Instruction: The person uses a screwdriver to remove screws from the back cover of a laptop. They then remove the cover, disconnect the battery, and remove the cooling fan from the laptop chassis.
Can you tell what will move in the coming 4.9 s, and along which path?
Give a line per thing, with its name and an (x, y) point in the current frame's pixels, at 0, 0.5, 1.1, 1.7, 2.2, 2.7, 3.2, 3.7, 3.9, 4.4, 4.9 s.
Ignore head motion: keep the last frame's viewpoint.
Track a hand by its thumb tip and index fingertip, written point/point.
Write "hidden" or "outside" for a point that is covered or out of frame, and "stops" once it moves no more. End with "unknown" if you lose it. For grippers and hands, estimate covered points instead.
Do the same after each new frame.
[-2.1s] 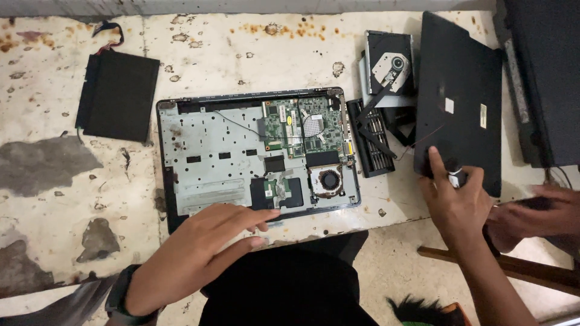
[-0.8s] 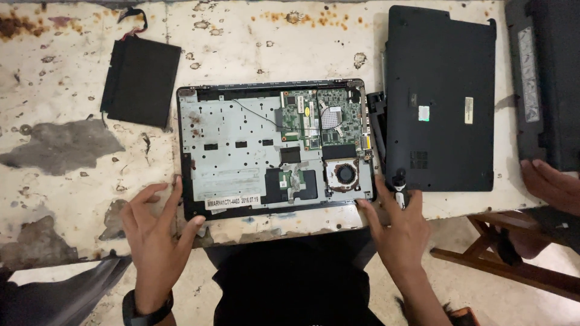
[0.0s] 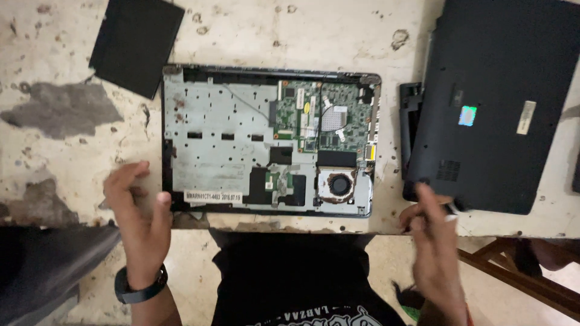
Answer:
black and white screwdriver: (450, 212) (409, 194) (402, 189) (370, 211) (370, 215) (372, 214) (378, 218) (377, 216) (377, 212) stops
left hand: (163, 190)/(146, 168) (306, 201)/(341, 172) (307, 200)/(334, 174) stops
right hand: (414, 218)/(414, 191) (390, 196)/(447, 180) (382, 185)/(426, 185) (354, 213)/(391, 228) (348, 211)/(386, 227) (356, 217)/(391, 225) (358, 220)/(400, 228) (358, 221)/(401, 226) (366, 215)/(405, 220) (369, 214)/(406, 220) (373, 215)/(407, 215)

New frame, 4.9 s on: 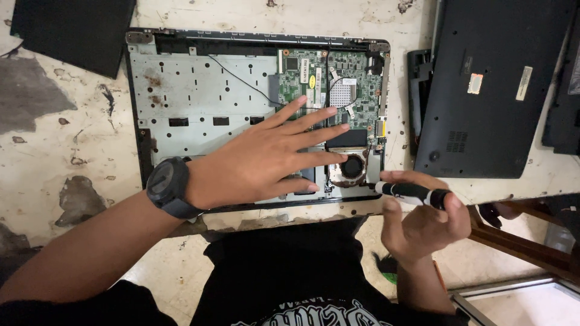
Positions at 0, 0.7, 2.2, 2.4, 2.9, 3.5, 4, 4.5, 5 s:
black and white screwdriver: (410, 193) (416, 162) (460, 185) (444, 191) (386, 186) (359, 203) (355, 198) (359, 195) (357, 199)
left hand: (316, 189)/(348, 156) (334, 173)/(345, 167) outside (318, 120)/(333, 98) (318, 163)/(343, 137) (318, 165)/(338, 139) stops
right hand: (395, 198)/(448, 196) (398, 164)/(481, 149) (445, 186)/(512, 185) (420, 189)/(495, 200) (367, 190)/(420, 180) (333, 204)/(389, 223) (345, 199)/(382, 208) (353, 201)/(392, 203) (348, 203)/(392, 206)

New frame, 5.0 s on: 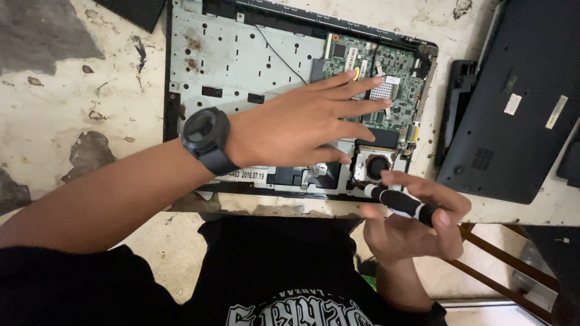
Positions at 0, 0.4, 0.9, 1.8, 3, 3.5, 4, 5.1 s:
black and white screwdriver: (399, 202) (401, 196) (429, 195) (417, 196) (467, 191) (479, 198) (465, 171) hidden
laptop cooling fan: (375, 167) (375, 167) (375, 167) (375, 167) (375, 167) (375, 167) (375, 167) (393, 173)
left hand: (343, 161)/(372, 139) (346, 161)/(371, 139) (345, 161)/(372, 139) (345, 166)/(366, 159) outside outside (408, 196)/(408, 143) (418, 191)/(414, 148)
right hand: (383, 204)/(444, 214) (385, 195)/(444, 202) (413, 191)/(491, 195) (403, 196)/(473, 197) (454, 187)/(519, 190) (464, 197)/(529, 197) (412, 165)/(416, 150) (408, 159)/(411, 147)

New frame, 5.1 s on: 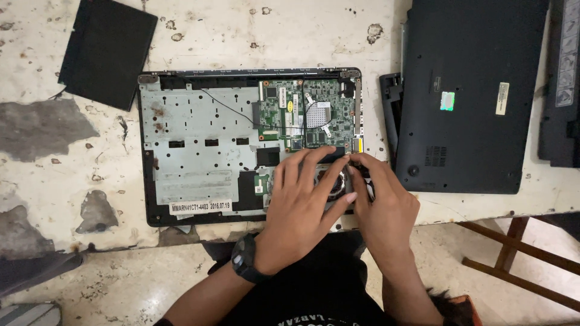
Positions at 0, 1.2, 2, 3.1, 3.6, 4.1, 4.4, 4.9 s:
black and white screwdriver: hidden (382, 197) (401, 224) (450, 199) (374, 107) (379, 107) (376, 110) (381, 125)
laptop cooling fan: (335, 184) (342, 173) (452, 73) stops
thin black antenna wire: (253, 123) (253, 123) (253, 123) (253, 123) (253, 123) (317, 110) (324, 109) (223, 123)
left hand: (354, 195)/(347, 158) (227, 206)/(230, 199) (144, 219)/(140, 205) (230, 192)/(242, 167) (309, 121)/(309, 103) (313, 106)/(312, 110) (310, 101)/(315, 109) (288, 161)/(301, 146)
right hand: (355, 169)/(353, 158) (346, 200)/(360, 153) (375, 223)/(385, 175) (437, 207)/(446, 162) (385, 92)/(391, 60) (391, 100)/(400, 69) (389, 103)/(400, 71) (391, 105)/(374, 98)

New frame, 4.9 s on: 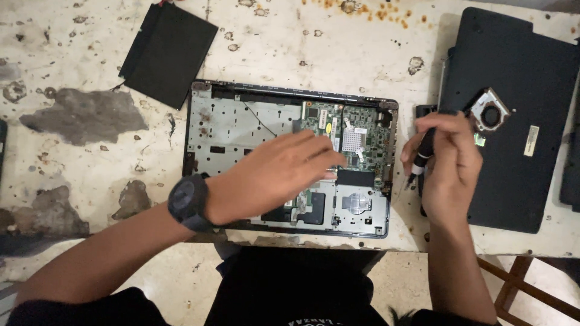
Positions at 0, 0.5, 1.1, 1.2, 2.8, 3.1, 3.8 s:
black and white screwdriver: (423, 152) (357, 150) (355, 143) (354, 143) (461, 196) (435, 161) (411, 129)
thin black antenna wire: (272, 132) (322, 127) (319, 131) (317, 129) (113, 22) (265, 42) (297, 52)
left hand: (328, 175)/(342, 162) (321, 134)/(329, 132) (317, 137)/(324, 137) (316, 136)/(324, 136) outside (252, 59)/(253, 47) (249, 78)/(247, 78)
right hand: (436, 134)/(419, 126) (343, 178)/(347, 166) (345, 178)/(348, 170) (346, 179)/(348, 170) (456, 206)/(502, 165) (435, 160)/(470, 124) (410, 133)/(444, 104)

